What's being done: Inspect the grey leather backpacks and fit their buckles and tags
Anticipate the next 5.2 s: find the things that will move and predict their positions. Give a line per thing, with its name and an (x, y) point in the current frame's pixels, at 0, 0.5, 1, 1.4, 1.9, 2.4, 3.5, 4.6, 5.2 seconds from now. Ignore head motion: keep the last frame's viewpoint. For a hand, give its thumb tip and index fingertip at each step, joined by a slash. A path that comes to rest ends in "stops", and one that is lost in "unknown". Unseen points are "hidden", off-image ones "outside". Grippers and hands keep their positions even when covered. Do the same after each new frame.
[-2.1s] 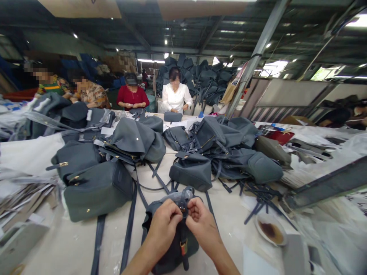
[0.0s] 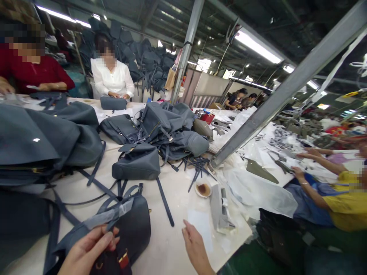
grey leather backpack: (112, 235) (112, 233) (112, 231) (109, 237) (104, 252) (90, 273) (96, 266) (95, 267) (93, 270)
white tissue paper sheet: (200, 229) (200, 229) (200, 227) (200, 230) (167, 263) outside outside hidden hidden

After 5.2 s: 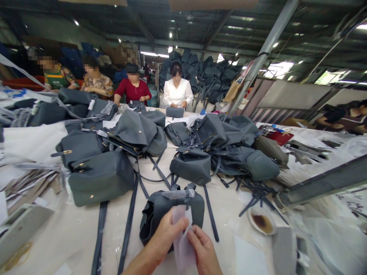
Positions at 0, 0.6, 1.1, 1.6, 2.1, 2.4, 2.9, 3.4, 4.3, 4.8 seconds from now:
grey leather backpack: (171, 218) (171, 220) (172, 221) (172, 221) (171, 221) (171, 221) (171, 223) (170, 223) (175, 209) (174, 208)
white tissue paper sheet: (183, 237) (182, 240) (183, 243) (191, 245) (188, 245) (188, 241) (185, 243) (185, 239) (181, 224) (179, 220)
left hand: (189, 219)/(189, 213) (180, 219)/(180, 222) (181, 229)/(185, 227) (194, 228)/(190, 229) (194, 221)/(189, 224) (193, 220)/(187, 223) (191, 225)/(187, 224) (191, 225)/(184, 227) (188, 215)/(182, 213) (186, 210)/(182, 207)
right hand: (188, 231)/(187, 239) (179, 247)/(178, 240) (182, 224)/(188, 235) (187, 232)/(186, 228) (190, 249)/(189, 240) (192, 232)/(194, 235) (190, 224)/(191, 232) (189, 226)/(192, 221) unknown

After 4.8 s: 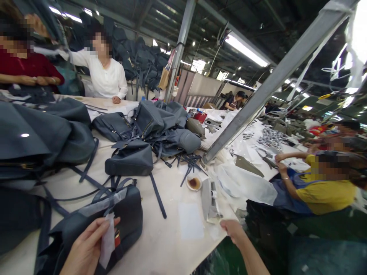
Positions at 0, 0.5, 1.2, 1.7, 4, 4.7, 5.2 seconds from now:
grey leather backpack: (99, 229) (115, 230) (117, 235) (116, 233) (25, 134) stops
grey leather backpack: (130, 158) (130, 158) (130, 158) (130, 158) (128, 161) (127, 195) (132, 216)
white tissue paper sheet: (107, 240) (107, 242) (102, 256) (102, 265) hidden hidden hidden
left hand: (116, 222)/(112, 221) (112, 220)/(112, 229) (105, 234)/(104, 243) (104, 240)/(95, 254) outside (93, 178)/(96, 186) (104, 204)/(99, 210)

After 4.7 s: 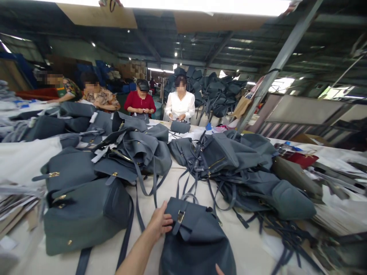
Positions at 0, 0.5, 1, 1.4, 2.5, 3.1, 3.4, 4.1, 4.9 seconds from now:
grey leather backpack: (195, 241) outside outside outside outside outside outside outside outside
left hand: (170, 202)/(169, 212) (174, 239)/(167, 242) outside outside outside outside outside outside outside

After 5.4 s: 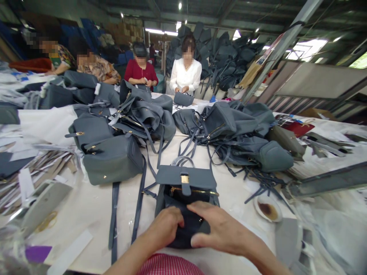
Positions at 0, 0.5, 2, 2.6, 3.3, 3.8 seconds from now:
grey leather backpack: (186, 205) (188, 206) hidden (168, 207) stops
left hand: (176, 225)/(184, 233) (164, 215)/(174, 206) (211, 225)/(208, 215) (203, 222)/(210, 229) (211, 224)/(209, 232) (210, 219)/(209, 226)
right hand: (189, 244)/(183, 212) (196, 202)/(195, 202) unknown

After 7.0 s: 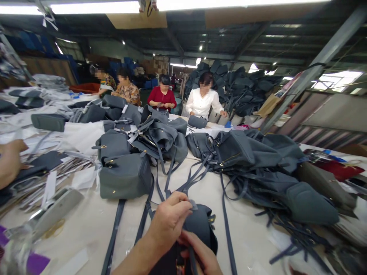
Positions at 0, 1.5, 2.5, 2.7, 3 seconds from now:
grey leather backpack: (186, 235) (180, 244) stops
left hand: (188, 212)/(195, 214) (185, 244)/(183, 241) (179, 243)/(188, 245) (180, 231)/(188, 236) (182, 226)/(188, 234)
right hand: (187, 257)/(180, 237) (189, 242)/(194, 242) (188, 239)/(196, 224) (193, 248)/(193, 223) (190, 252)/(198, 217)

